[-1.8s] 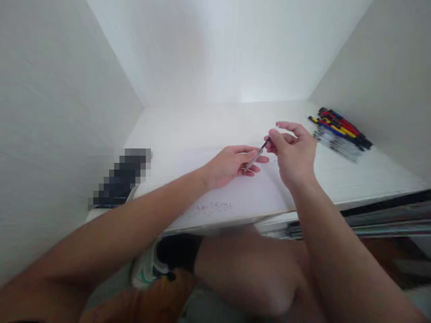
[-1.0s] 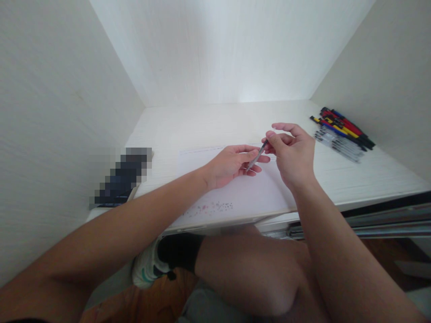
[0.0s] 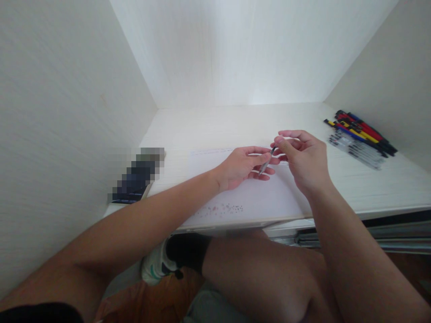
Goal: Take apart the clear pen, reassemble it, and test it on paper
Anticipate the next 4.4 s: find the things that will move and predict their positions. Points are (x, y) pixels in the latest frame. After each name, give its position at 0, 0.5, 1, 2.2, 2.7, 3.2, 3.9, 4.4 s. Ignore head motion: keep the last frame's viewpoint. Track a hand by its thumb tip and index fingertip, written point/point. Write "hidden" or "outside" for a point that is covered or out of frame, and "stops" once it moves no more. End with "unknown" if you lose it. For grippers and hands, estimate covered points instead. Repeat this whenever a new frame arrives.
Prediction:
clear pen front barrel with grey grip and refill: (266, 163) (266, 162) (267, 164) (262, 162) (242, 148) (244, 146) hidden hidden
left hand: (273, 154)/(273, 154) (273, 155)/(276, 155) (274, 157)/(275, 156) (269, 149)/(269, 151) (245, 139)/(247, 140) (244, 137)/(248, 140) (249, 129)/(248, 144) (249, 129)/(249, 143)
right hand: (274, 139)/(278, 135) (271, 141)/(277, 135) (268, 142)/(273, 133) (275, 155)/(268, 155) (270, 164)/(263, 163) (271, 155)/(263, 153) (258, 159)/(248, 160) (258, 160)/(249, 164)

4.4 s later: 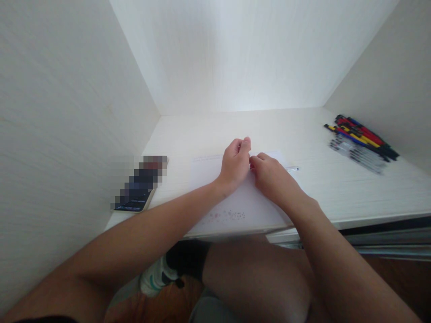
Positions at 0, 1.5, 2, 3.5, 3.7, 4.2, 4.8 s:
clear pen front barrel with grey grip and refill: hidden (248, 157) (250, 157) (251, 150) (249, 148) (250, 149) (247, 147)
left hand: (248, 137)/(248, 151) (249, 173)/(248, 165) (244, 168)/(250, 165) (251, 164)/(251, 159) (253, 161)/(249, 157) (260, 162)/(252, 159) (264, 161)/(250, 158)
right hand: (258, 167)/(249, 170) (267, 157)/(257, 155) (263, 160)/(254, 158) (264, 164)/(257, 163) (264, 164)/(259, 163) (267, 164)/(264, 163) (267, 157)/(273, 151)

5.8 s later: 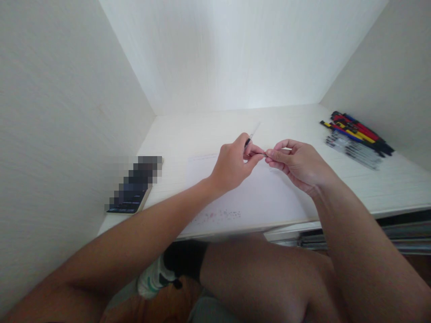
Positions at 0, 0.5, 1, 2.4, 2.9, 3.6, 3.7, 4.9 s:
clear pen front barrel with grey grip and refill: (246, 144) (244, 145) (245, 146) (247, 147) (246, 147) (247, 147) (244, 146) (243, 158)
clear pen upper barrel with clip: hidden hidden hidden (288, 155) (286, 160) (276, 165) (277, 166) (284, 156)
small black pen plunger: (263, 155) (261, 155) (260, 155) (262, 157) (262, 156) (265, 159) (266, 159) (291, 167)
left hand: (262, 155)/(247, 155) (257, 155)/(246, 155) (255, 157)/(245, 156) (255, 159)/(245, 158) (257, 156)/(246, 157) (261, 158)/(247, 157) (262, 155)/(246, 155) (256, 149)/(254, 155)
right hand: (265, 151)/(274, 152) (274, 166)/(274, 162) (281, 169)/(274, 167) (285, 144)/(286, 140) (277, 151)/(277, 145) (267, 161)/(266, 158) (268, 159)/(266, 156) (279, 147)/(281, 149)

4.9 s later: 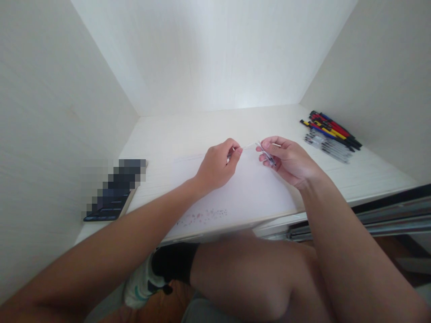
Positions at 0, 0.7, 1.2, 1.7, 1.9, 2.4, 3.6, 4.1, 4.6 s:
clear pen front barrel with grey grip and refill: (229, 157) (234, 159) (240, 162) (243, 151) (241, 149) (237, 147) stops
clear pen upper barrel with clip: (267, 153) (268, 155) (261, 162) (260, 158) (259, 157) (254, 155) (252, 166) (250, 166) (248, 166)
small black pen plunger: (273, 164) hidden hidden hidden hidden hidden (258, 173) (256, 175) (254, 176)
left hand: (240, 148)/(239, 154) (245, 159)/(246, 162) (237, 164)/(249, 156) (241, 147)/(236, 146) (238, 140)/(240, 144) (232, 139)/(232, 143) (237, 131)/(233, 136) stops
right hand: (261, 145)/(263, 147) (260, 157)/(263, 156) (251, 162)/(252, 162) (253, 161)/(253, 158) (253, 159)/(253, 157) (247, 155)/(246, 153) (243, 154)/(240, 163) stops

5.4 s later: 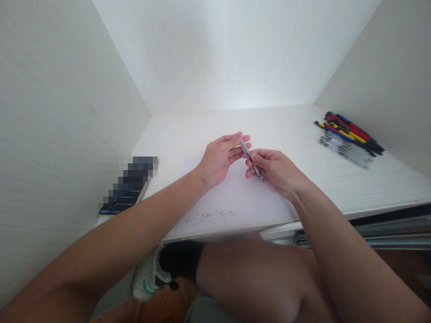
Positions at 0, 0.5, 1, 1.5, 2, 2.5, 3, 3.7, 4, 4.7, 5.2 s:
clear pen front barrel with grey grip and refill: (246, 151) (248, 149) (246, 150) (251, 141) (259, 145) (266, 145) (281, 148) (261, 146) stops
clear pen upper barrel with clip: (257, 169) (259, 169) (259, 170) (278, 153) (287, 153) (298, 143) (316, 142) (281, 138) stops
small black pen plunger: (262, 179) (264, 179) (266, 180) (290, 160) (300, 157) (312, 143) (301, 138) (291, 133) stops
left hand: (247, 134)/(242, 138) (249, 132)/(247, 140) (247, 129)/(240, 142) (247, 130)/(243, 138) (253, 136)/(247, 144) (260, 140)/(254, 147) (275, 218)/(273, 180) stops
right hand: (248, 155)/(248, 165) (248, 152)/(247, 159) (248, 154)/(250, 164) (285, 124)/(261, 144) (323, 115)/(280, 150) (273, 134)/(269, 141) (281, 138)/(286, 146) (251, 150)/(253, 152) stops

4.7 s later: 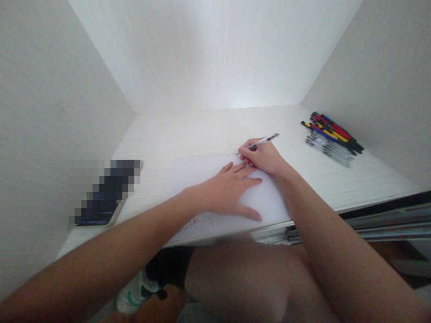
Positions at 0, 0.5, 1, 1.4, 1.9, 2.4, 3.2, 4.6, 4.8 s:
right hand: (241, 151)/(242, 156) (241, 150)/(241, 155) (242, 151)/(242, 155) (243, 151)/(242, 155) (243, 150)/(243, 155) (242, 151)/(243, 155) (243, 150)/(244, 154) (275, 145)/(289, 161) (275, 149)/(291, 163)

